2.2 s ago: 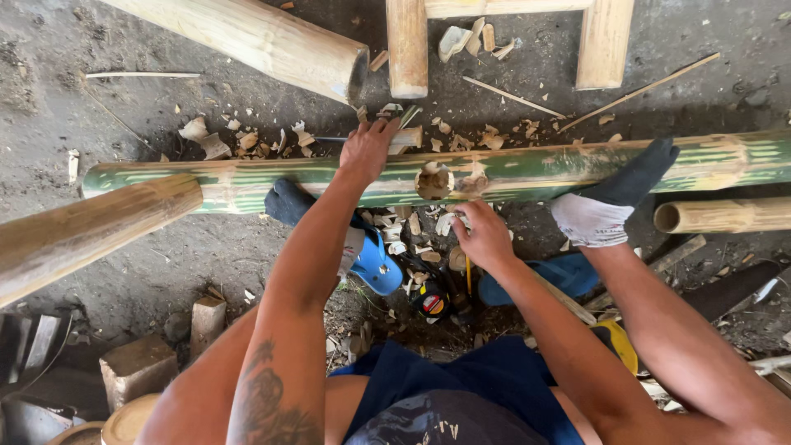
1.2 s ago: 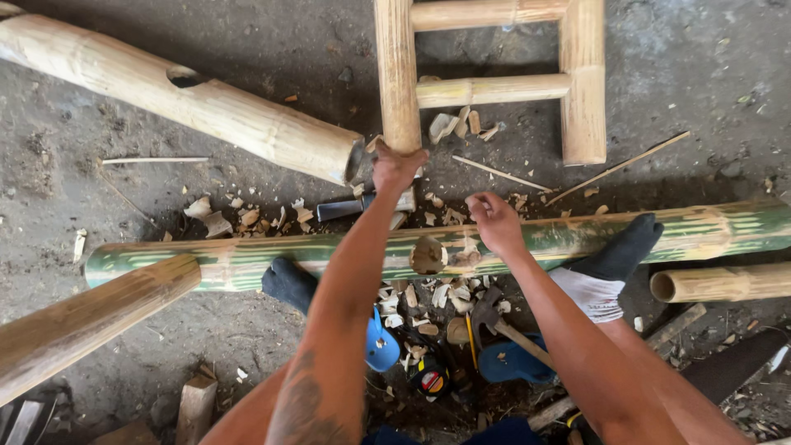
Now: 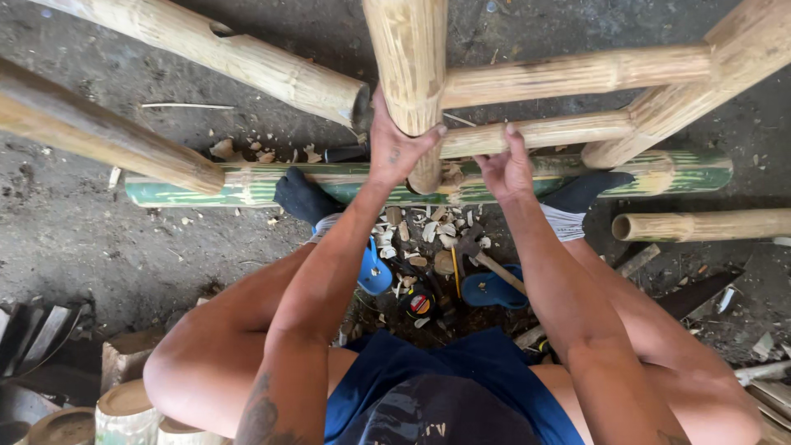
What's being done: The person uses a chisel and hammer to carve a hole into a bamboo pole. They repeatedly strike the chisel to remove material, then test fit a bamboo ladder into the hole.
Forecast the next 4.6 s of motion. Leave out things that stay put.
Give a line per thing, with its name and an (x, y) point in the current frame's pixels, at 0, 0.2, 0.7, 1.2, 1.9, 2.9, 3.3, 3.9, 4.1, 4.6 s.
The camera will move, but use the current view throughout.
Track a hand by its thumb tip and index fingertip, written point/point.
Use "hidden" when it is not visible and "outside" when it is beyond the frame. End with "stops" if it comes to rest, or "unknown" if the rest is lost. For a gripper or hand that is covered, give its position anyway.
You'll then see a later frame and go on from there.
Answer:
claw hammer: (497, 268) (497, 268) (505, 268) (506, 249) hidden (522, 224) (513, 277) (513, 265) stops
bamboo ladder frame: (556, 93) (551, 88) (574, 108) (570, 111) (549, 130) (570, 134) (584, 133) (560, 89) (548, 63) (509, 36)
left hand: (441, 131)/(390, 73) (433, 123)/(392, 75) (447, 150)/(405, 86) (460, 112)/(396, 30) (452, 128)/(403, 41) (460, 129)/(408, 53) (452, 127)/(387, 63) (431, 84)/(376, 17) (440, 155)/(402, 110) (425, 79)/(390, 55)
right hand: (504, 130)/(499, 123) (499, 125)/(491, 117) (468, 263)/(479, 239) (493, 241)/(502, 232) (588, 37)/(588, 42) (506, 220)/(509, 214) (482, 265)/(483, 252) (586, 162)/(632, 142) (589, 140)/(635, 127) (578, 86)/(599, 83)

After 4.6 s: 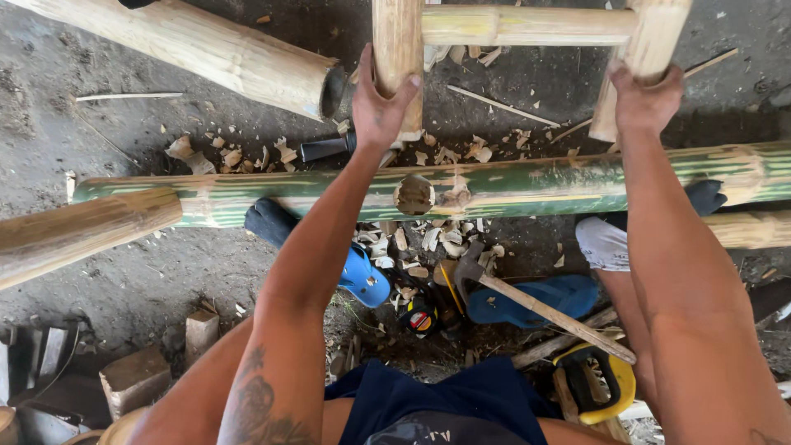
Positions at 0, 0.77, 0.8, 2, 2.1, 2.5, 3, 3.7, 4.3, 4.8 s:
wooden-handled chisel: (346, 145) (346, 145) (346, 145) (357, 163) (368, 155) (403, 190) (397, 196) (396, 199) (405, 197) (383, 188)
claw hammer: (529, 303) (529, 303) (529, 303) (525, 293) (525, 289) (546, 257) (595, 249) (598, 258) (589, 261) (405, 211)
bamboo ladder frame: (525, 22) (490, 53) stops
long green bamboo pole: (447, 192) (406, 200) (389, 205) (313, 208) stops
left hand: (412, 82)/(365, 49) (439, 234)/(462, 173) (428, 235)/(450, 175) (363, 181)/(375, 149) (383, 160)/(384, 138) (416, 166)/(402, 158) (390, 174)/(379, 166) (389, 175)/(381, 169) (416, 173)/(404, 167) (411, 180)/(403, 170)
right hand: (623, 69)/(653, 63) (544, 228)/(554, 163) (533, 229)/(542, 165) (511, 291)/(507, 270) (504, 287)/(509, 272) (526, 242)/(535, 233) (578, 240)/(581, 240) (585, 247)/(588, 248) (573, 254)/(576, 252) (440, 231)/(455, 193)

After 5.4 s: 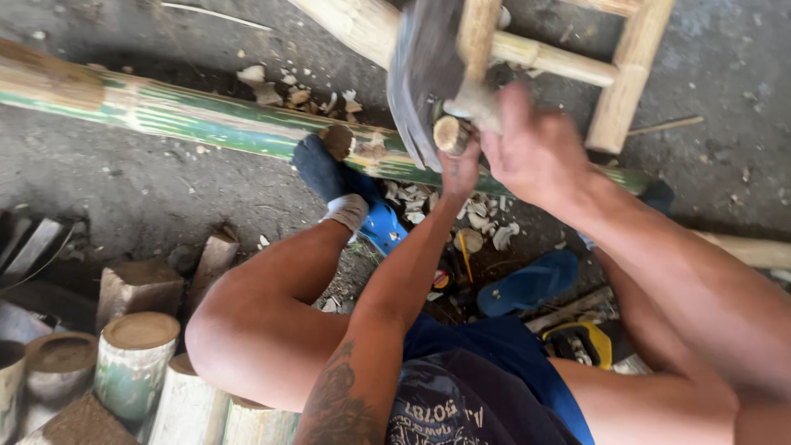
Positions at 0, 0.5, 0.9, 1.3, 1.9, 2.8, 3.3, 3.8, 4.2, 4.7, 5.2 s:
wooden-handled chisel: (454, 146) (443, 143) (446, 148) (452, 147) (466, 156) (530, 103) (551, 110) (590, 135) (593, 153) (602, 157) (603, 158)
claw hammer: (482, 109) (457, 76) (411, 21) (462, 125) (534, 170) (602, 236) (604, 246) (630, 247) (722, 224) outside outside
left hand: (477, 139)/(472, 130) (476, 149)/(469, 133) (477, 149)/(466, 130) (478, 141)/(477, 128) (468, 140)/(462, 136) (558, 77)/(539, 65) (580, 109)/(557, 80) (622, 136)/(620, 109) (606, 180)/(623, 146) (611, 181)/(626, 134) (606, 181)/(621, 151)
right hand: (487, 119)/(505, 118) (473, 103)/(480, 99) (452, 89)/(473, 72) (509, 146)/(507, 137) (535, 190)/(547, 183) (586, 238)/(585, 250) (588, 248)/(588, 259) (612, 247)/(611, 260) (692, 233)/(701, 228) outside outside

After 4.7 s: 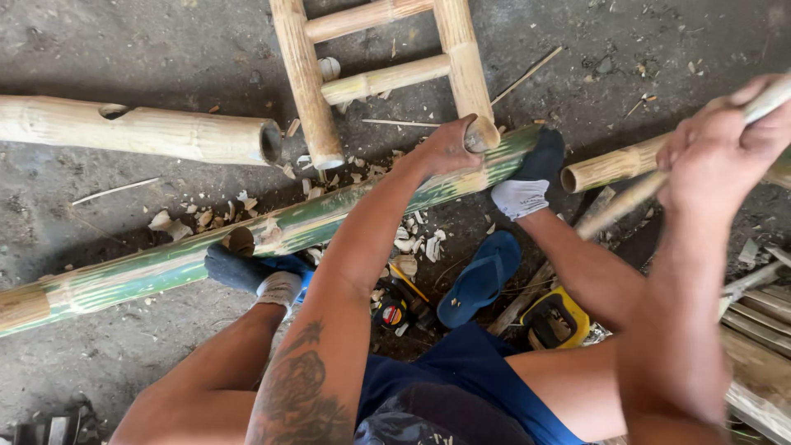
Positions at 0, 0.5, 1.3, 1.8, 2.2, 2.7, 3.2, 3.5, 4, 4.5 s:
wooden-handled chisel: (463, 145) (467, 144) (470, 142) (469, 147) (470, 144) (348, 159) (334, 172) (336, 172) (338, 170) (339, 188)
claw hammer: (723, 130) (738, 129) (528, 176) (517, 177) (580, 160) (500, 191) (477, 202) (475, 200) (453, 198) (351, 156)
left hand: (479, 163)/(475, 114) (478, 164)/(482, 129) (483, 165)/(481, 130) (481, 168)/(479, 134) (477, 167)/(478, 134) (363, 142)/(346, 129) (325, 151)/(313, 142) (329, 152)/(315, 145) (341, 147)/(327, 136) (356, 182)/(340, 173)
right hand: (650, 115)/(658, 107) (723, 87)/(711, 92) (523, 188)/(527, 182) (509, 188)/(516, 186) (552, 156)/(554, 149) (486, 202)/(487, 199) (464, 219)/(469, 216) (462, 218)/(467, 214) (446, 210)/(445, 208) (377, 179)/(371, 158)

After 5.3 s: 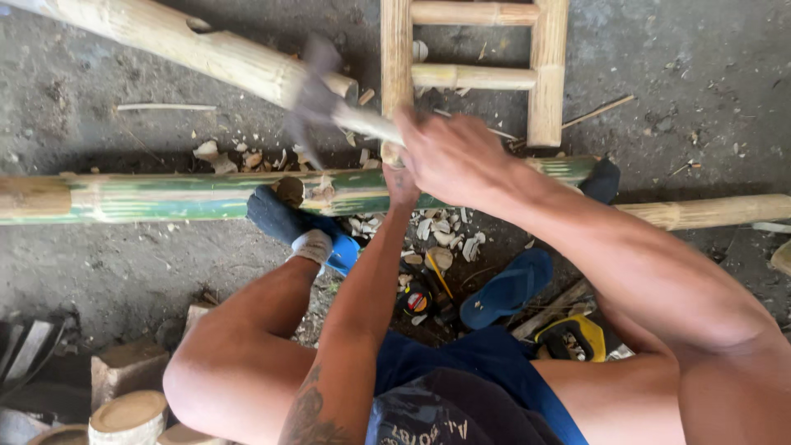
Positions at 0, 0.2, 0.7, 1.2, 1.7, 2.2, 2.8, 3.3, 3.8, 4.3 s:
wooden-handled chisel: (397, 162) (398, 162) (402, 160) (452, 118) (487, 102) (496, 121) (529, 142) (518, 148) (397, 121) (402, 169)
claw hammer: (383, 127) (351, 76) (385, 97) (514, 156) (571, 164) (589, 164) (616, 174) (610, 170) (540, 181) (537, 188)
left hand: (410, 149)/(404, 133) (405, 146)/(404, 128) (424, 151)/(416, 138) (468, 101)/(470, 98) (514, 99)/(495, 85) (526, 110)/(516, 92) (542, 158)/(547, 129) (525, 171)/(535, 138) (399, 108)/(376, 93) (411, 166)/(394, 150)
right hand: (421, 141)/(419, 126) (393, 114)/(402, 102) (423, 127)/(429, 114) (507, 166)/(515, 159) (558, 169)/(561, 176) (569, 171)/(572, 176) (618, 197)/(618, 185) (597, 185)/(599, 180) (538, 195)/(540, 189) (534, 205)/(533, 197)

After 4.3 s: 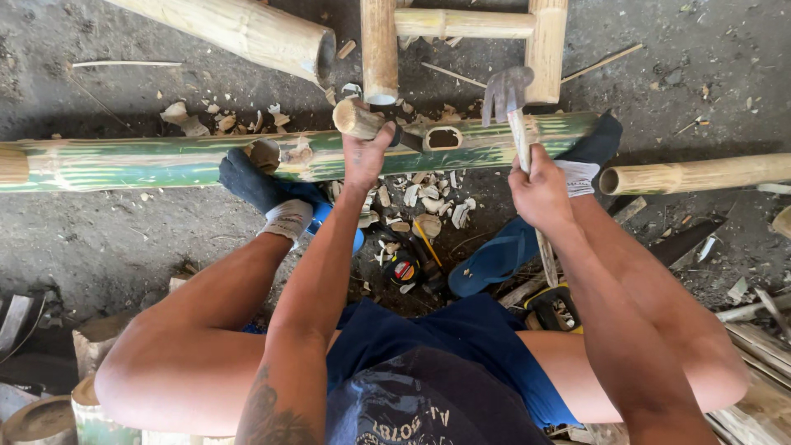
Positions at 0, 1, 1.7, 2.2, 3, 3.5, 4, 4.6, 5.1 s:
wooden-handled chisel: (381, 129) (388, 121) (398, 114) (410, 113) (410, 110) (409, 121) (412, 92) (484, 77) (497, 90)
claw hammer: (523, 151) (510, 90) (386, 20) (460, 16) (425, 82) (442, 113) (523, 158) (578, 164) (600, 169)
left hand: (390, 126)/(372, 107) (408, 121)/(393, 107) (422, 113)/(407, 102) (432, 113)/(409, 87) (432, 120)/(413, 97) (432, 122)/(414, 109) (425, 91)/(407, 68) (524, 78)/(500, 28) (523, 93)/(519, 52)
right hand: (520, 169)/(518, 160) (507, 117)/(511, 96) (427, 72)/(415, 45) (474, 77)/(464, 44) (452, 110)/(454, 79) (461, 144)/(466, 125) (518, 178)/(519, 172) (560, 177)/(564, 176) (579, 183)/(582, 178)

